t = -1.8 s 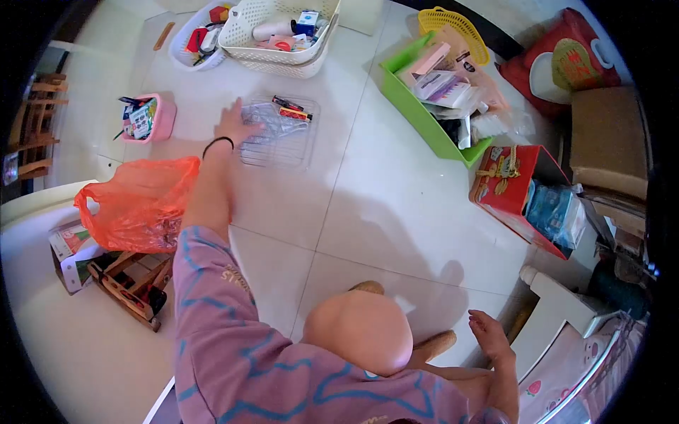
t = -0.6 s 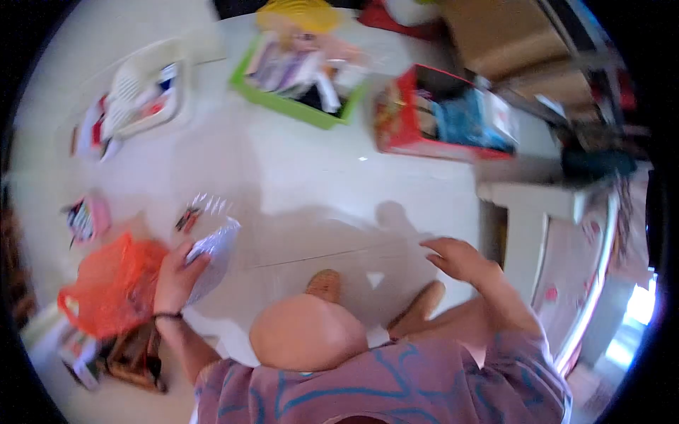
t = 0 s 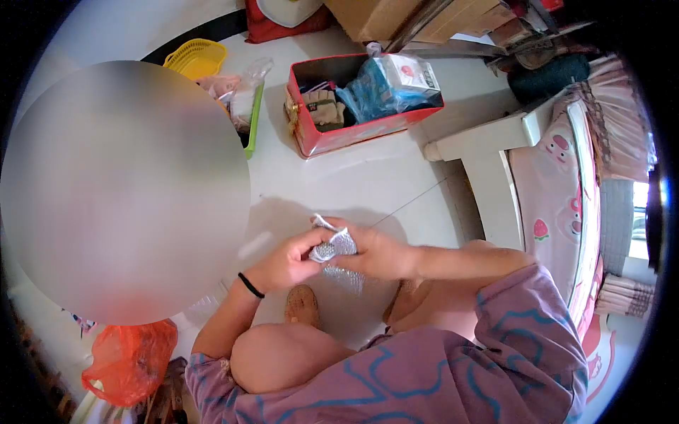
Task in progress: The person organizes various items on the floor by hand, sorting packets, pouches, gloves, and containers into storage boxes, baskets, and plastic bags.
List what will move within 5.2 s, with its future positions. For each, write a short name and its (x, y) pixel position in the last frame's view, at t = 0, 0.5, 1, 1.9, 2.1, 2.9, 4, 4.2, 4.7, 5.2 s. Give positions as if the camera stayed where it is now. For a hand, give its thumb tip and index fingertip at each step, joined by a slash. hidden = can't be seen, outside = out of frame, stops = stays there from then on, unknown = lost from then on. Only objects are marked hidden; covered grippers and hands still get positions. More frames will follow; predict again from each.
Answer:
small silver drawstring pouch: (335, 248) (390, 248) (389, 254) (468, 162) (447, 174) (430, 149) (456, 150) (457, 149) (385, 125) (388, 126)
clear bag with white box and blue packets: (388, 87) (388, 87) (388, 87) (388, 87) (388, 87) (386, 106) (397, 83) (419, 81) (406, 237) (372, 275)
light blue printed bag: hidden hidden hidden hidden hidden hidden (414, 112) (414, 112) (414, 112) (378, 118)
left hand: (325, 269)/(339, 244) (169, 289)/(156, 284) (174, 282)/(163, 272) (304, 169)/(312, 148) (349, 144)/(360, 119) (402, 111)/(395, 65) (365, 47)/(361, 24) (440, 0)/outside (391, 227)/(386, 234) (346, 230)/(355, 214)
right hand: (336, 262)/(317, 224) (393, 241)/(364, 243) (393, 247)/(365, 247) (459, 137)/(467, 136) (444, 158)/(451, 155) (433, 140)/(428, 117) (460, 136)/(458, 124) (461, 134)/(459, 123) (381, 113)/(368, 106) (385, 123)/(375, 115)

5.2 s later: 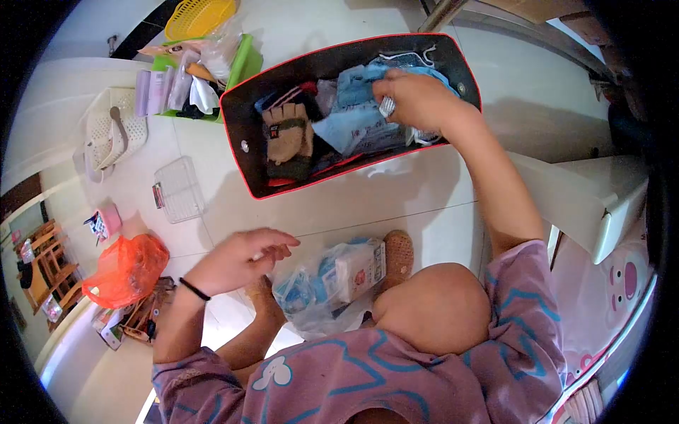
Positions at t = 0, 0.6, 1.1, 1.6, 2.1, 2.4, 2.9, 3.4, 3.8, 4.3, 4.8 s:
small silver drawstring pouch: (403, 119) (470, 106) (432, 114) (414, 115) (472, 68) (469, 122) (452, 207) stops
light blue printed bag: (366, 111) (402, 97) (193, 78) (218, 89) (231, 99) (226, 96) (225, 82) (226, 82) (229, 82) (232, 82) (235, 83)
bunch of silver and black mesh pouches: hidden hidden (390, 97) (389, 105) (437, 71) (477, 117) (388, 203) stops
bunch of sheer white organza pouches: hidden (348, 100) (348, 100) (348, 100) (348, 100) (348, 100) (348, 100) (349, 107) (412, 90) (439, 79) (440, 92)
left hand: (269, 254)/(289, 237) (377, 146)/(392, 107) (203, 144)/(201, 114) (236, 122)/(217, 101) (247, 118)/(225, 97) (247, 117)/(225, 96) (252, 115)/(220, 102) (256, 119)/(223, 108) (256, 119)/(224, 103) stops
right hand: (396, 114)/(384, 99) (482, 86)/(473, 69) (414, 94)/(398, 65) (394, 99)/(370, 82) (470, 75)/(446, 34) (492, 147)/(489, 105) (383, 148)/(369, 120) (346, 109)/(355, 95) (418, 60)/(409, 59) (467, 71)/(443, 54) (464, 83)/(452, 57)

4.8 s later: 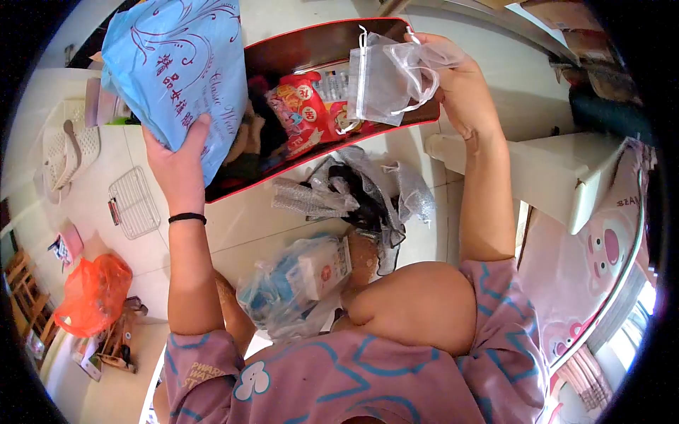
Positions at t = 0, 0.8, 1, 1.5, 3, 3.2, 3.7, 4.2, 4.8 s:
light blue printed bag: (178, 79) (299, 96) (342, 102) (306, 109) stops
bunch of sheer white organza pouches: (395, 76) (469, 79) (486, 95) (477, 79) (475, 73) (459, 74) (420, 58) (432, 56) (424, 62)
sheer white drawstring pouch: hidden hidden hidden hidden hidden hidden (243, 137) (277, 136) (272, 133)
left hand: (204, 113)/(172, 99) (275, 95)/(281, 61) (333, 95)/(343, 67) (232, 113)/(233, 74) (271, 126)/(249, 122) (245, 132)/(235, 124) (448, 42)/(439, 31) (273, 139)/(268, 123) (257, 128)/(256, 111)
right hand: (421, 65)/(408, 40) (498, 56)/(494, 37) (512, 70)/(509, 41) (512, 71)/(501, 51) (507, 69)/(502, 47) (483, 59)/(477, 35) (412, 55)/(406, 30) (452, 59)/(445, 49) (428, 50)/(427, 45)

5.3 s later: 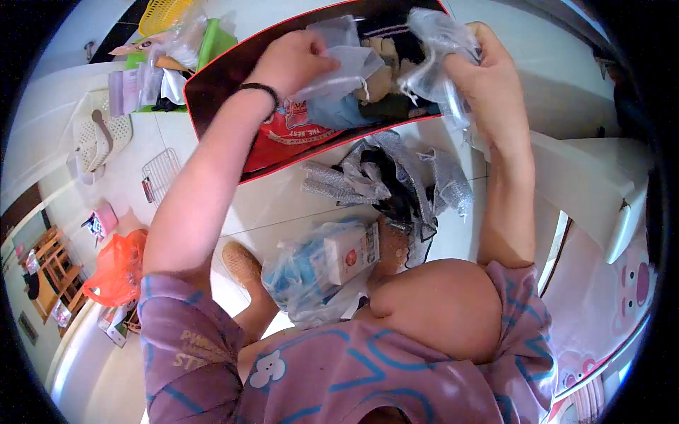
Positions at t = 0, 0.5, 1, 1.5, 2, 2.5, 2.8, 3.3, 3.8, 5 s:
bunch of sheer white organza pouches: (440, 61) (514, 60) (483, 66) (478, 74) (517, 152) (453, 202) (452, 195) hidden hidden (198, 234)
dark red cloth with black trim: (260, 85) (261, 86) (262, 88) (274, 107) (273, 102) (273, 102) (273, 102) (273, 102) (273, 102) hidden
empty clear plastic bag: hidden hidden hidden hidden hidden (353, 178) (321, 182) (338, 236) (194, 241) (169, 208)
left hand: (334, 64)/(314, 58) (293, 69)/(298, 52) (246, 78)/(262, 59) (288, 129)/(298, 114) (364, 193)/(393, 171) (360, 163)/(360, 158) (315, 167)/(326, 164) (302, 231)/(328, 193) (133, 241)/(128, 232) (147, 201)/(153, 191)
right hand: (451, 59)/(444, 33) (519, 44)/(515, 19) (501, 42)/(491, 21) (509, 42)/(495, 19) (565, 125)/(560, 97) (461, 188)/(455, 180) (456, 178)/(452, 174) (380, 239)/(354, 207) (326, 251)/(284, 246) (171, 209)/(182, 202)

